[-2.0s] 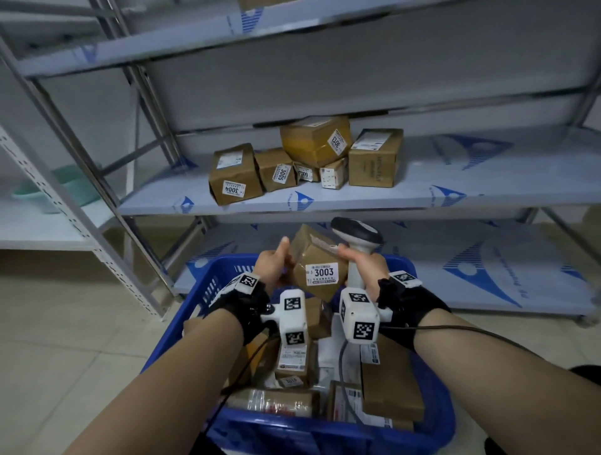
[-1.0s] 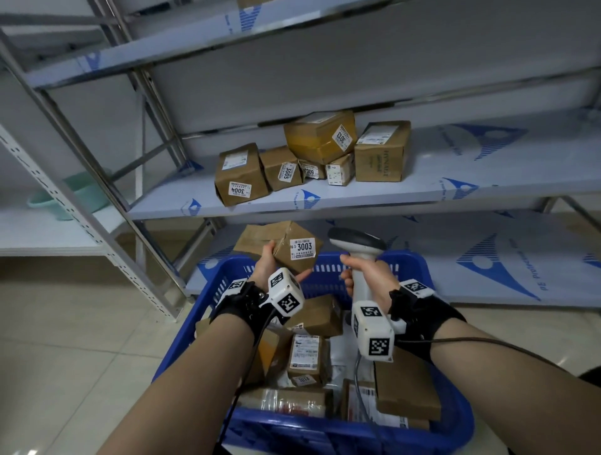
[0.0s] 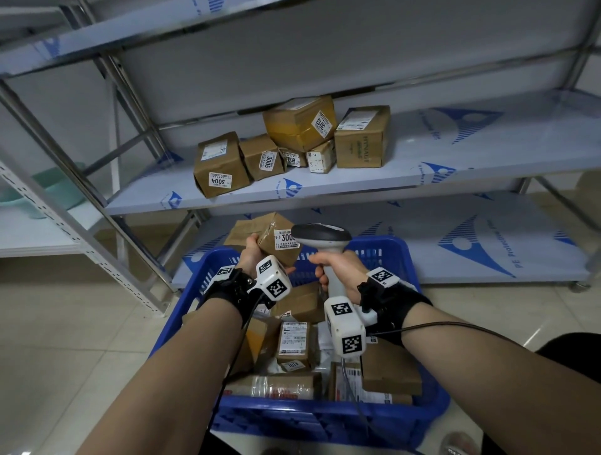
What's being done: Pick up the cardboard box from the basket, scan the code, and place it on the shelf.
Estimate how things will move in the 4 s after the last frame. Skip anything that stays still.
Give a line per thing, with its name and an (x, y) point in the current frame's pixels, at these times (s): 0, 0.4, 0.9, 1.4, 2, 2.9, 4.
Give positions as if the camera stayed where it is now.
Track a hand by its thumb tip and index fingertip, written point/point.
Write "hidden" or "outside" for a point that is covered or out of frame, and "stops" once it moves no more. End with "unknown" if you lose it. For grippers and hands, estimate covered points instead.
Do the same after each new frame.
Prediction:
handheld barcode scanner: (324, 244) (326, 243) (340, 193) (375, 58) outside outside (367, 223)
long cardboard box labeled 3003: (265, 236) (264, 237) (258, 208) (268, 92) outside outside hidden
left hand: (262, 232)/(282, 245) (261, 231)/(282, 247) (267, 225)/(261, 236) (264, 137)/(256, 131) outside outside (301, 227)/(310, 228)
right hand: (310, 259)/(314, 268) (311, 256)/(315, 264) (320, 202)/(321, 211) (343, 73)/(345, 88) outside outside/(424, 9) (353, 235)/(357, 245)

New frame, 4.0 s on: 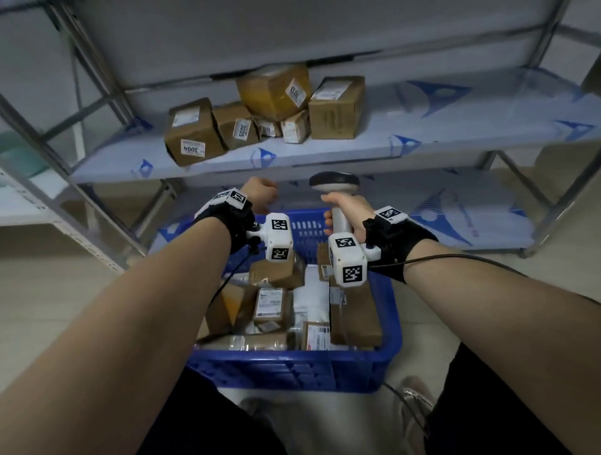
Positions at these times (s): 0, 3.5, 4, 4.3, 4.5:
handheld barcode scanner: (335, 190) (322, 249) (322, 249) stops
cardboard box labeled 3015: (276, 272) (289, 253) (289, 262) (297, 267) (288, 263)
left hand: (274, 194)/(282, 195) (281, 252)/(273, 257) (284, 251)/(274, 263) (283, 262)/(280, 269) (271, 256)/(272, 261)
right hand: (322, 200)/(326, 210) (314, 257)/(314, 263) stops

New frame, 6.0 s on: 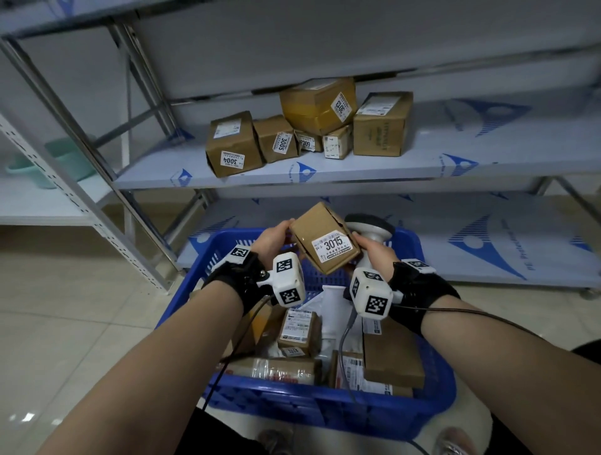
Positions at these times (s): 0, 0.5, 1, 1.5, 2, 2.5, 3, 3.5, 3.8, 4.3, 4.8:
handheld barcode scanner: (370, 234) (368, 229) (363, 224) (358, 225) (345, 234) (334, 238) (334, 235) (356, 224) (368, 206) (385, 142) (412, 98)
cardboard box labeled 3015: (324, 237) (325, 232) (325, 237) (318, 238) (294, 233) (287, 228) (285, 228) (283, 229) (308, 220) (332, 160) (344, 116)
left hand: (295, 220)/(298, 236) (303, 211)/(323, 244) (305, 218)/(311, 236) (297, 224)/(304, 235) (269, 224)/(279, 235) (269, 212)/(273, 232) (264, 209)/(272, 228) (273, 216)/(285, 230) (291, 216)/(297, 225) (346, 170)/(335, 165) (358, 122)/(333, 122)
right hand: (351, 234)/(353, 243) (345, 220)/(354, 242) (337, 235)/(345, 241) (342, 243)/(345, 242) (333, 248)/(335, 255) (324, 256)/(328, 261) (324, 254)/(328, 259) (336, 232)/(339, 242) (344, 215)/(349, 215) (356, 163)/(360, 153) (382, 117)/(385, 113)

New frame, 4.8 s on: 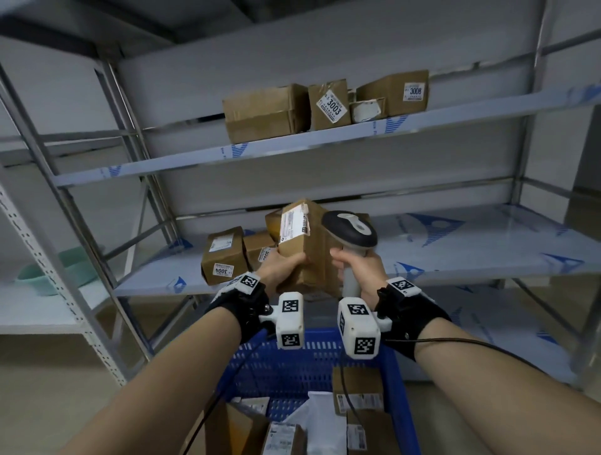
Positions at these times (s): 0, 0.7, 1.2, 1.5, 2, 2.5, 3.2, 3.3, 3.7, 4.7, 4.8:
handheld barcode scanner: (350, 238) (354, 198) (328, 196) (327, 206) (321, 214) (327, 225) (359, 333) (359, 346) (358, 375) (365, 370) (362, 363)
cardboard box labeled 3015: (306, 247) (250, 128) (203, 128) (211, 126) (223, 125) (223, 125) hidden hidden hidden hidden hidden
cardboard box with large shipping label, 76-3-2307: (358, 388) (358, 388) (358, 388) (358, 388) (358, 388) (358, 388) (358, 388) (358, 388) (358, 388) (342, 381) (333, 377)
left hand: (314, 255)/(299, 250) (226, 139)/(238, 153) (195, 111)/(204, 137) (207, 136)/(213, 129) (236, 155)/(227, 139) (246, 174)/(247, 178) (294, 333)/(291, 328) (293, 348)/(290, 346) (319, 392)/(311, 393) (335, 396)/(320, 374) (330, 388)/(313, 384)
right hand: (330, 252)/(334, 247) (330, 207)/(334, 216) (311, 208)/(316, 210) (310, 215)/(314, 217) (304, 222)/(306, 227) (308, 234)/(311, 241) (342, 335)/(346, 349) (345, 348)/(348, 360) (346, 377)/(349, 388) (351, 371)/(354, 383) (348, 364)/(351, 374)

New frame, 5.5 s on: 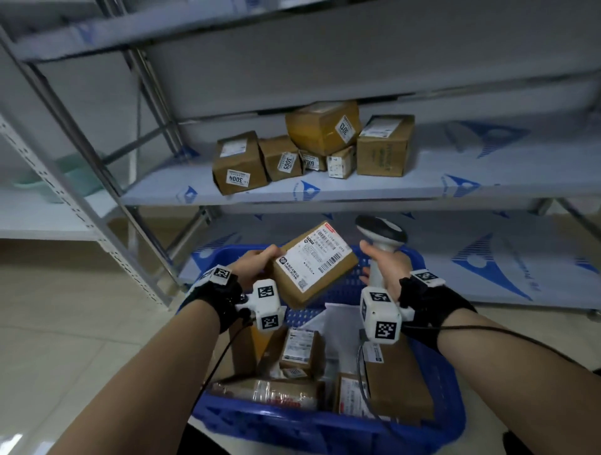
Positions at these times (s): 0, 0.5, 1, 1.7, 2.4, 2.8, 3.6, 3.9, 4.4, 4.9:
handheld barcode scanner: (380, 238) (367, 242) (360, 249) (374, 237) (359, 241) (341, 251) (342, 248) (343, 248) stops
cardboard box with large shipping label, 76-3-2307: (313, 263) (313, 253) (297, 242) (323, 246) (305, 251) (302, 254) (305, 254) stops
left hand: (283, 252)/(285, 262) (298, 259)/(293, 255) (284, 255)/(277, 253) (291, 221)/(297, 233) (303, 261)/(289, 266) stops
right hand: (357, 241)/(363, 252) (345, 248)/(352, 254) (344, 261)/(344, 265) (353, 241)/(359, 245) (342, 249)/(342, 256) (328, 264)/(329, 271) (328, 263)/(333, 271) (330, 264)/(335, 271) stops

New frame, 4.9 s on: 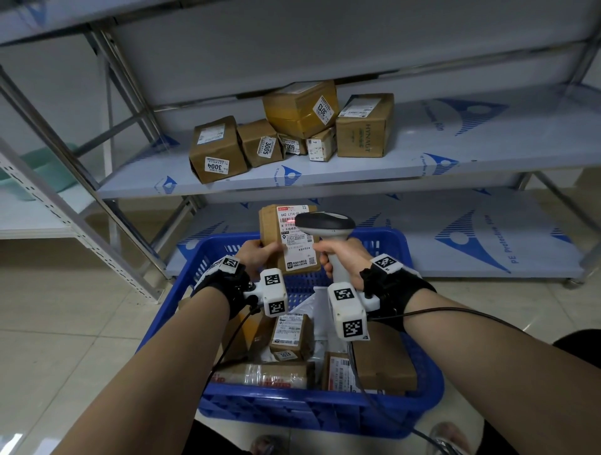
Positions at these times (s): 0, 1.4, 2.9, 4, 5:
handheld barcode scanner: (326, 232) (356, 223) (357, 220) (348, 222) (325, 235)
cardboard box with large shipping label, 76-3-2307: (289, 239) (306, 252) (315, 241) (301, 235) (265, 240)
left hand: (285, 247)/(275, 248) (292, 227)/(283, 229) (309, 253)/(295, 226) (278, 237)/(286, 243) (253, 220)/(271, 241)
right hand: (314, 247)/(319, 255) (334, 218)/(341, 233) (333, 219)/(340, 231) (323, 228)/(328, 232) (312, 253)/(314, 254)

